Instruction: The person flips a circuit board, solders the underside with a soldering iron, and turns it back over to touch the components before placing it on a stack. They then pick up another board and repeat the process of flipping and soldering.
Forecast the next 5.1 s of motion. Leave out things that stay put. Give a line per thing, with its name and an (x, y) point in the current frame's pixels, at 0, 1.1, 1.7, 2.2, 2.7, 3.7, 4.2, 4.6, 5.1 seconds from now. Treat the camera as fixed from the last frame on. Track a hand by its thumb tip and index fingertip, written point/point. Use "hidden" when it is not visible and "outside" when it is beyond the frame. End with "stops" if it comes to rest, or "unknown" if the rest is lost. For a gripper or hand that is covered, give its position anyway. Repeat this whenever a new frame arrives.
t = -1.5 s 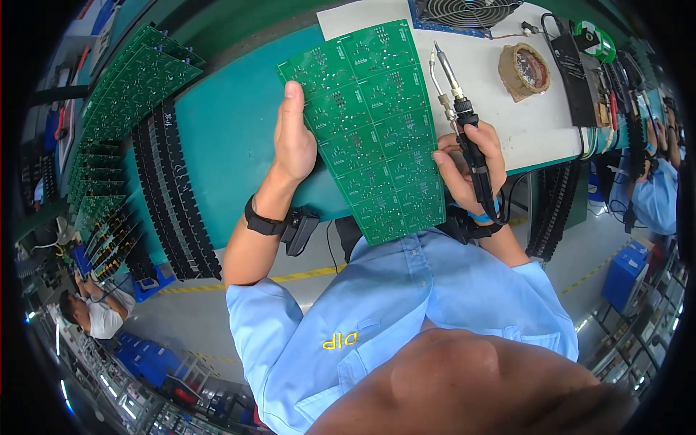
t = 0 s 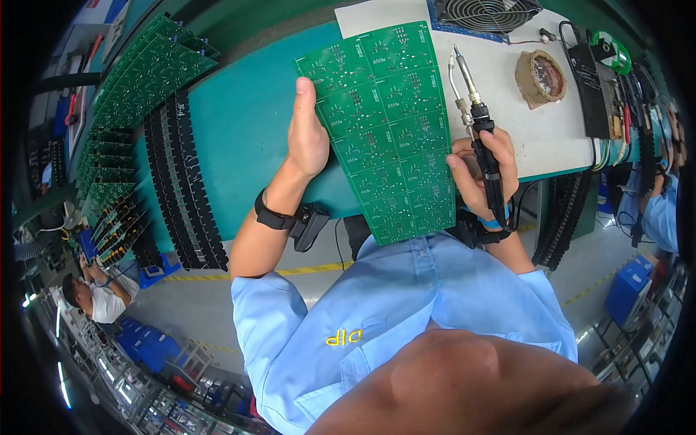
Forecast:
green circuit board panel: (388, 128) (397, 125) (292, 116) (149, 102) (155, 79) (156, 86) (152, 100) stops
black soldering iron: (484, 133) (487, 121) stops
left hand: (299, 78)/(346, 61) (378, 107)/(375, 77) (269, 164)/(254, 97) (120, 122)/(122, 94) (135, 104)/(134, 81) (128, 88)/(128, 81) (136, 111)/(107, 100) (106, 254)/(92, 247) (118, 257)/(114, 239)
right hand: (451, 158)/(479, 131) (454, 145)/(481, 111) (460, 138)/(483, 105) (458, 138)/(480, 106) (459, 137)/(483, 105) (464, 132)/(484, 102) (462, 128)/(483, 99) (466, 136)/(487, 105) (467, 135)/(488, 106)

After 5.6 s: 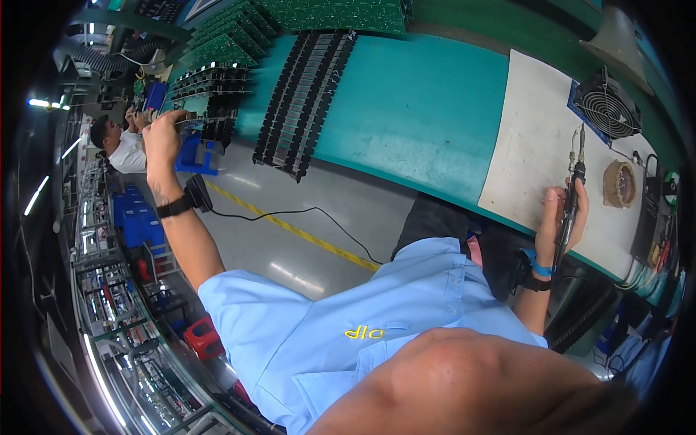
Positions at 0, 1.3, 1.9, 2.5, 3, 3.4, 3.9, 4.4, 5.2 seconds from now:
green circuit board panel: (194, 119) (486, 151) (476, 146) (474, 148) (475, 149) (474, 151) (475, 153) (474, 156) (480, 158)
black soldering iron: (574, 188) (571, 202) (576, 202) (580, 202) (582, 204) (585, 204) (588, 201) (588, 204) (585, 208)
left hand: (173, 125)/(182, 111) (464, 166)/(499, 135) (413, 134)/(352, 83) (416, 126)/(366, 83) (419, 129)/(379, 95) (421, 133)/(380, 98) (423, 139)/(380, 103) (419, 140)/(388, 114) (410, 137)/(386, 116)
right hand: (553, 194)/(577, 179) (524, 215)/(570, 187) (533, 216)/(577, 192) (539, 222)/(581, 195) (545, 217)/(586, 197) (554, 217)/(589, 198) (558, 220)/(592, 199) (559, 222)/(592, 202) (549, 222)/(588, 205)

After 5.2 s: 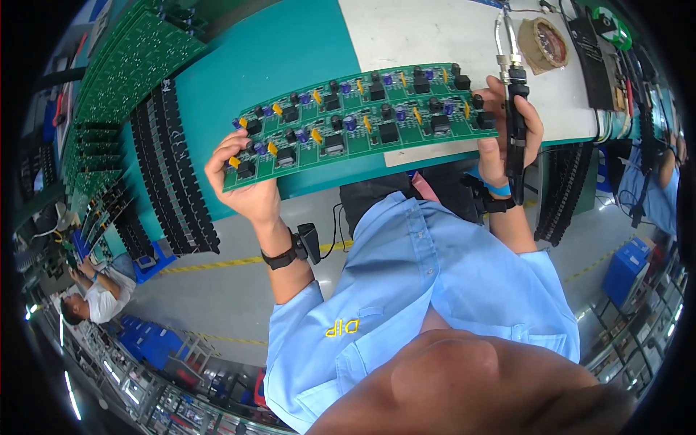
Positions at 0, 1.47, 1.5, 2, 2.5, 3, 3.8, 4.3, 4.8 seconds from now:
black soldering iron: (517, 101) (514, 111) (513, 110) (511, 110) (512, 105) (512, 104) (512, 108) (509, 114) (506, 112)
left hand: (275, 147)/(237, 148) (263, 146)/(233, 151) (263, 146)/(233, 151) (271, 148)/(230, 150) (274, 149)/(230, 149) (280, 150)/(232, 148) (274, 148)/(223, 146) (271, 144)/(214, 142) (265, 158)/(213, 178)
right hand: (479, 140)/(519, 95) (472, 154)/(511, 104) (472, 154)/(511, 104) (471, 159)/(511, 106) (472, 165)/(511, 109) (470, 170)/(515, 104) (460, 174)/(511, 103) (450, 175)/(506, 108) (448, 173)/(503, 107)

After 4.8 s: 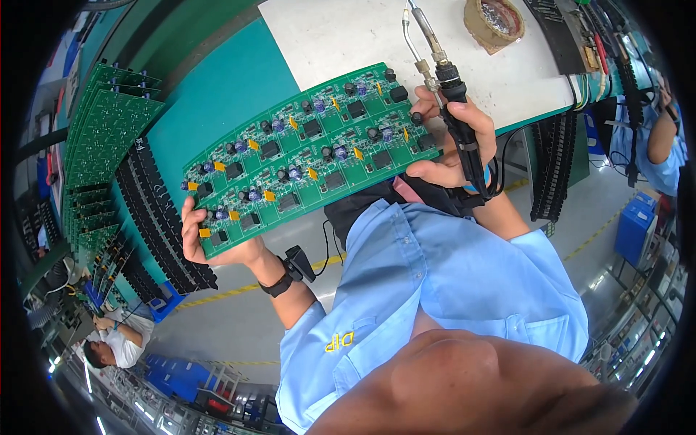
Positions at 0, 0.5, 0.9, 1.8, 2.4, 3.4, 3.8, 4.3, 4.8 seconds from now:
green circuit board panel: (307, 156) (305, 156) (304, 157) (299, 153) (302, 157) (311, 164) (297, 132) (303, 114) (293, 116)
black soldering iron: (457, 105) (460, 106) (460, 104) (462, 101) (465, 94) (485, 93) (478, 94) (454, 83) (451, 87)
left hand: (237, 198)/(196, 226) (234, 202)/(197, 230) (240, 200)/(197, 230) (243, 192)/(196, 222) (239, 190)/(195, 218) (232, 193)/(184, 221) (214, 162)/(165, 169) (222, 141)/(179, 143) (199, 126)/(161, 128)
right hand: (409, 180)/(450, 102) (411, 176)/(455, 101) (411, 175)/(455, 100) (409, 166)/(457, 99) (419, 127)/(459, 93) (433, 117)/(483, 91) (428, 115)/(482, 85) (424, 106)/(451, 72) (424, 106)/(445, 72)

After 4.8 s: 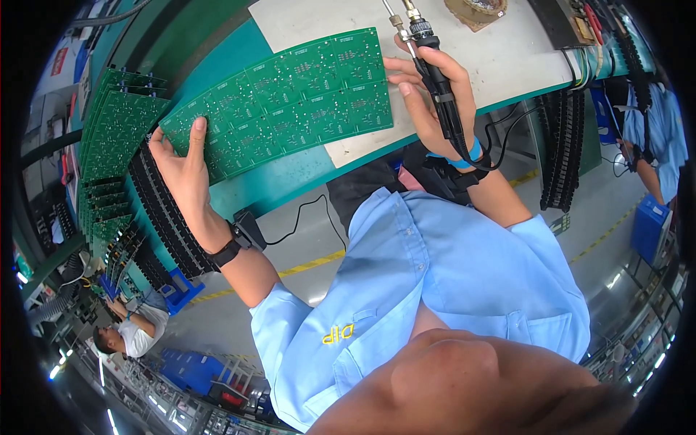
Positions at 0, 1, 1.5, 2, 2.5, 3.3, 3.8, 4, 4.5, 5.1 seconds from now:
green circuit board panel: (281, 102) (320, 91) (304, 83) (276, 69) (279, 71) (280, 71) (283, 74) (285, 71) stops
black soldering iron: (431, 63) (418, 64) (410, 66) (408, 70) (404, 69) (404, 71) (409, 71) (411, 69) stops
left hand: (199, 117)/(168, 122) (246, 48)/(203, 44) (251, 65)/(239, 61) (209, 50)/(203, 43) (211, 46)/(208, 31) (226, 39)/(212, 30) (225, 37)/(205, 32) (224, 41)/(205, 36) (226, 51)/(211, 46) (224, 47)/(203, 40)
right hand: (407, 85)/(420, 48) (399, 84)/(406, 48) (396, 84)/(397, 51) (389, 94)/(392, 57) (383, 96)/(385, 59) (386, 94)/(387, 61) (392, 91)/(392, 61) stops

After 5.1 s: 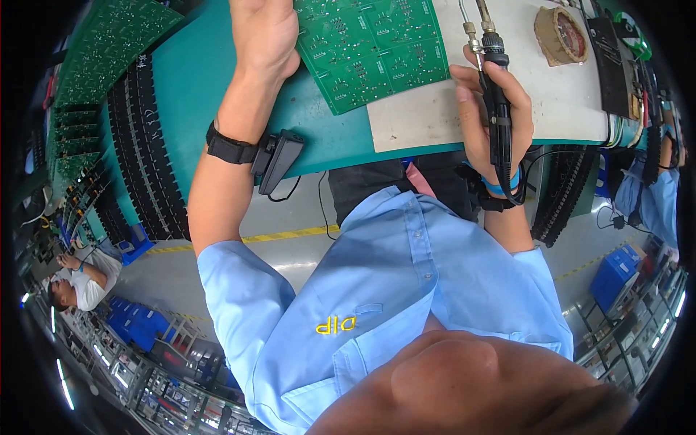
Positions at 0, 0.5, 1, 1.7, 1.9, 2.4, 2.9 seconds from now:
black soldering iron: (497, 80) (491, 79) (491, 82) (486, 84) (482, 81) (490, 82) (491, 81)

